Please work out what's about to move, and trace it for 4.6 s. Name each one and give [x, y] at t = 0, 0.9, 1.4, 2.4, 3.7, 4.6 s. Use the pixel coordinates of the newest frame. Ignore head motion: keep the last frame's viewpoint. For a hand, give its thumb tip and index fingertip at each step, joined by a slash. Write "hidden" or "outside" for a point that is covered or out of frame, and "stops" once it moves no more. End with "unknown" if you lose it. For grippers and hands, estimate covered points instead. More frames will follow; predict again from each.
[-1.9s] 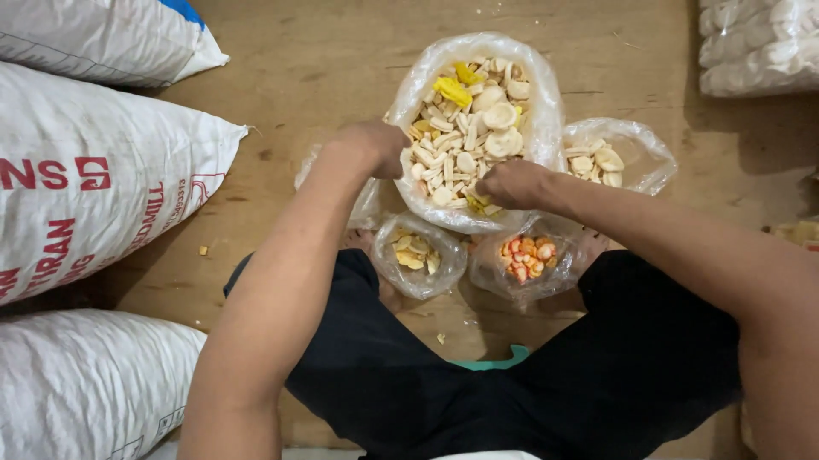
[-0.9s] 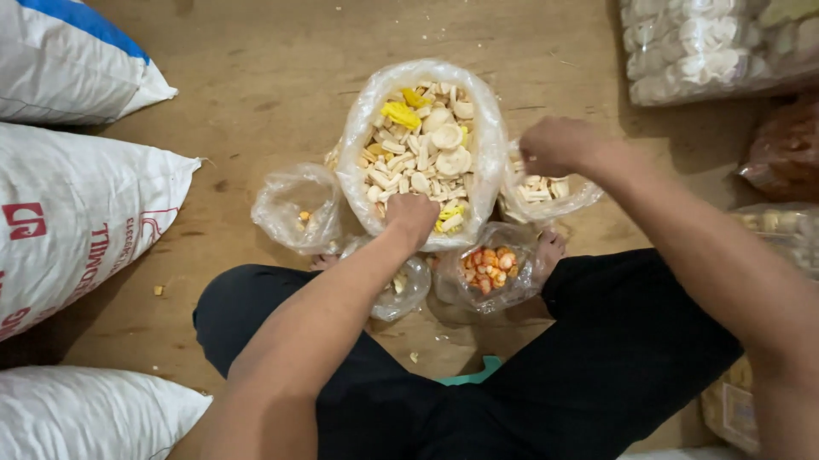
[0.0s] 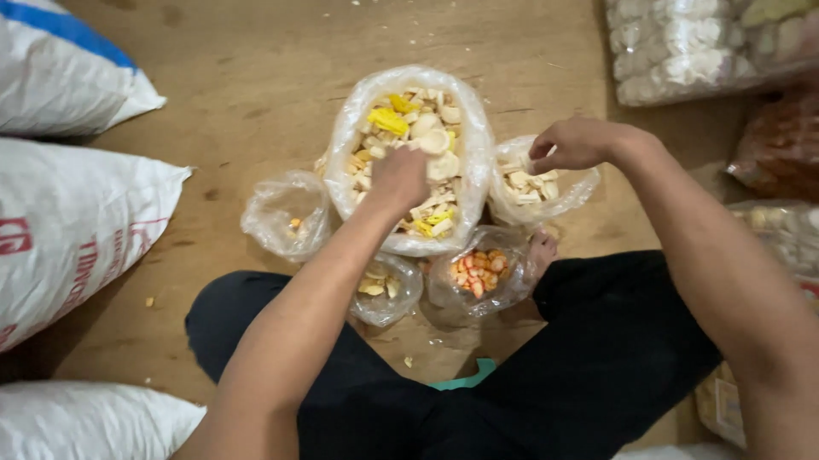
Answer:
left hand: [424, 187]/[422, 175] [447, 169]/[417, 152] [434, 172]/[420, 153] [377, 192]/[382, 194] [404, 173]/[423, 142] [398, 184]/[407, 143]
right hand: [525, 171]/[533, 162] [480, 168]/[477, 159] [513, 164]/[518, 170] [477, 187]/[468, 175] [434, 165]/[433, 159] [468, 166]/[463, 162]

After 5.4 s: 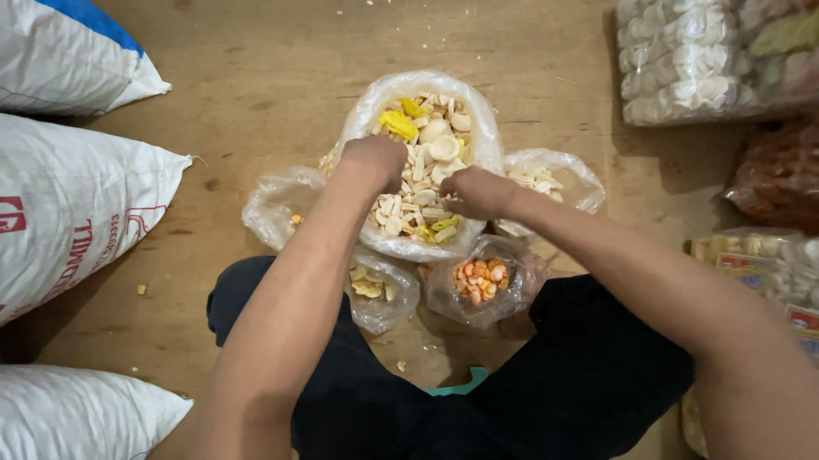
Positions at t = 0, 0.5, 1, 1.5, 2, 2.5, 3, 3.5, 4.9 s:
left hand: [391, 187]/[391, 174] [395, 184]/[399, 174] [387, 183]/[387, 169] [433, 165]/[455, 59] [471, 141]/[455, 92] [432, 124]/[435, 85] [437, 122]/[437, 79] [450, 130]/[450, 82] [440, 129]/[453, 89]
right hand: [445, 213]/[441, 203] [439, 216]/[445, 210] [446, 215]/[448, 212] [449, 138]/[449, 133] [457, 119]/[463, 108] [443, 127]/[443, 112] [454, 129]/[455, 98] [461, 125]/[463, 95] [457, 130]/[457, 106]

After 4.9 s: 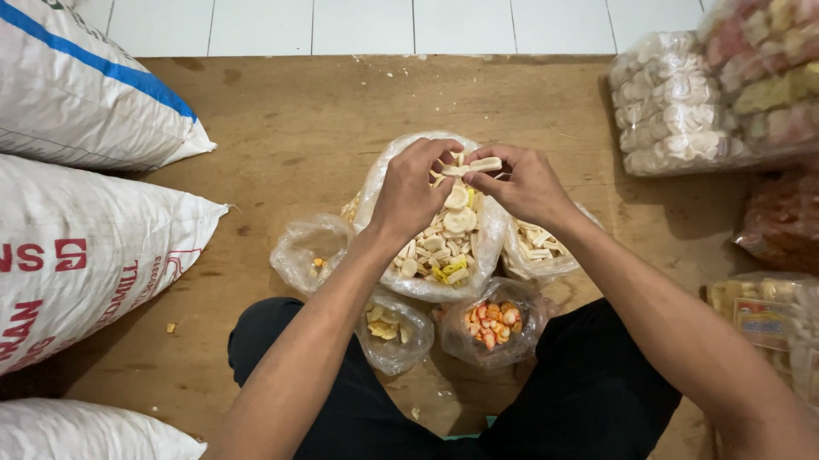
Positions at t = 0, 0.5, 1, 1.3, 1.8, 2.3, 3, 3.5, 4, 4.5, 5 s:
pale rectangular cracker stick: [485, 165] [496, 166] [565, 216] [539, 218] hidden hidden hidden hidden hidden hidden hidden
left hand: [451, 181]/[462, 148] [443, 181]/[462, 143] [437, 183]/[444, 107] [394, 203]/[400, 110] [389, 244]/[392, 220] [404, 270]/[409, 267] [417, 246]/[429, 237] [444, 229]/[453, 224] [460, 222]/[470, 220] [460, 225]/[466, 218] [446, 241]/[455, 229]
right hand: [466, 181]/[465, 161] [479, 189]/[482, 174] [566, 235]/[566, 220] [545, 234]/[532, 214] [489, 242]/[472, 231] [460, 264]/[448, 258] [470, 247]/[467, 248] [534, 228]/[532, 223] [479, 229]/[477, 232] [495, 240]/[491, 215] [517, 243]/[518, 231]

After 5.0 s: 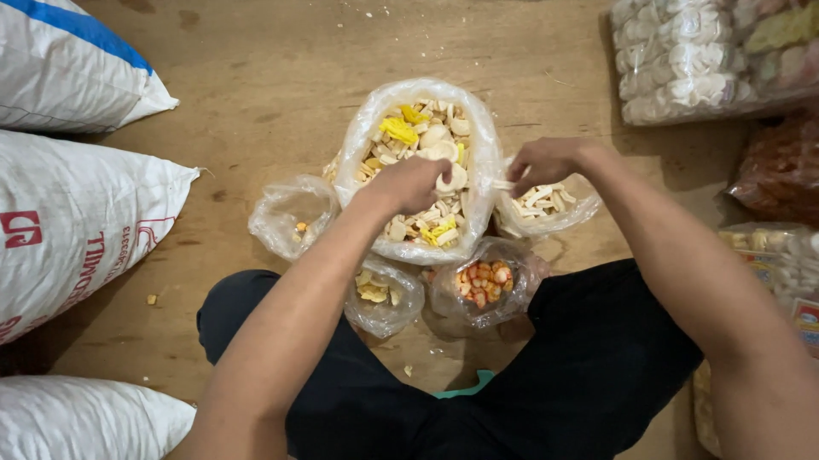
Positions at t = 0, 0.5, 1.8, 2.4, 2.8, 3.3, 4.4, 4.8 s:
left hand: [434, 201]/[443, 187] [422, 223]/[432, 224] [452, 169]/[457, 149] [451, 189]/[458, 169] [442, 188]/[449, 177] [468, 180]/[474, 170] [463, 185]/[459, 179] [448, 182]/[455, 152]
right hand: [509, 201]/[510, 188] [517, 192]/[517, 177] [470, 173]/[459, 172] [466, 186]/[461, 187] [531, 193]/[524, 182] [472, 202]/[462, 193] [470, 166]/[481, 185] [526, 180]/[531, 192]

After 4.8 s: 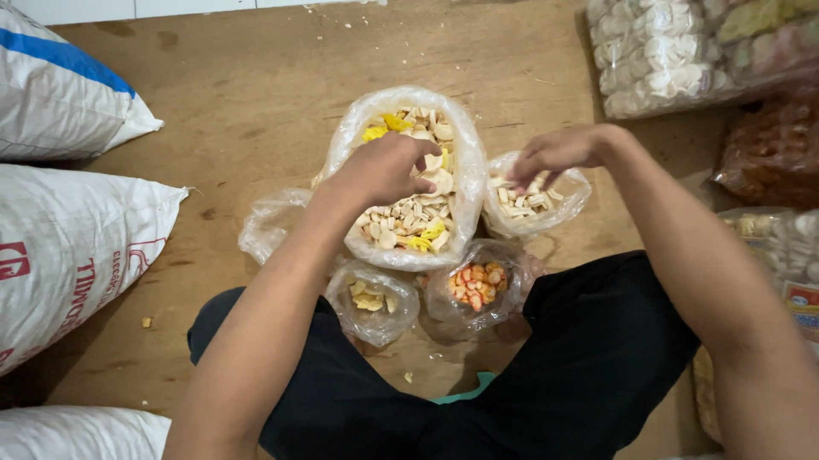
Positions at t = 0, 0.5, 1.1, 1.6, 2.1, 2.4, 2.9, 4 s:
round cream cracker with raised rim: hidden [425, 158] [462, 165] [494, 172] [519, 200] [519, 200] hidden hidden
left hand: [430, 189]/[435, 158] [422, 224]/[434, 178] [442, 202]/[439, 186] [436, 197]/[439, 168] [419, 226]/[430, 212] [430, 228]/[433, 209] [459, 200]/[465, 177] [456, 203]/[459, 194]
right hand: [507, 182]/[514, 194] [488, 194]/[501, 190] [475, 166]/[468, 154] [500, 178]/[506, 176] [508, 174]/[502, 159] [491, 183]/[484, 170] [478, 171]/[474, 162] [490, 187]/[484, 170]

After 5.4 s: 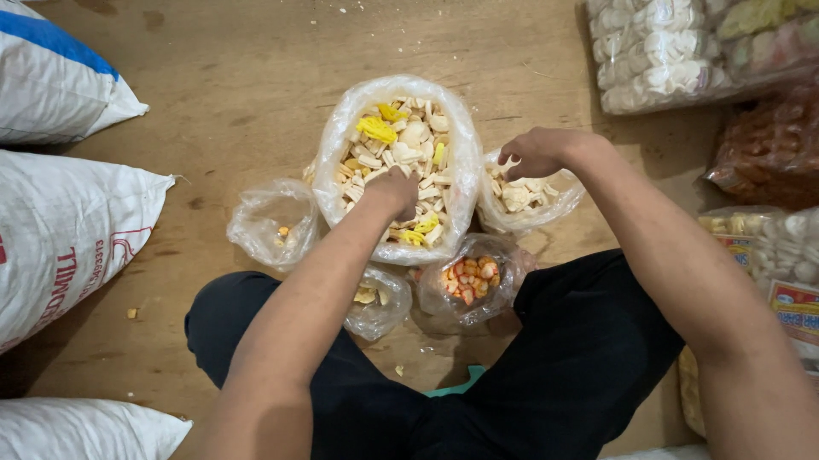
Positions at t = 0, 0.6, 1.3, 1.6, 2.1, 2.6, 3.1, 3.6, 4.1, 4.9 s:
left hand: [409, 211]/[413, 180] [418, 203]/[414, 181] [429, 175]/[438, 168] [427, 235]/[443, 213] [434, 223]/[439, 209] [405, 220]/[409, 209] [417, 215]/[414, 215] [395, 217]/[419, 190] [372, 245]/[372, 234] [392, 231]/[394, 228]
right hand: [505, 176]/[500, 166] [486, 182]/[479, 172] [463, 182]/[453, 160] [465, 187]/[456, 177] [453, 192]/[451, 186] [504, 183]/[494, 169] [472, 191]/[464, 180] [466, 192]/[474, 185] [483, 194]/[482, 184] [501, 190]/[504, 184]

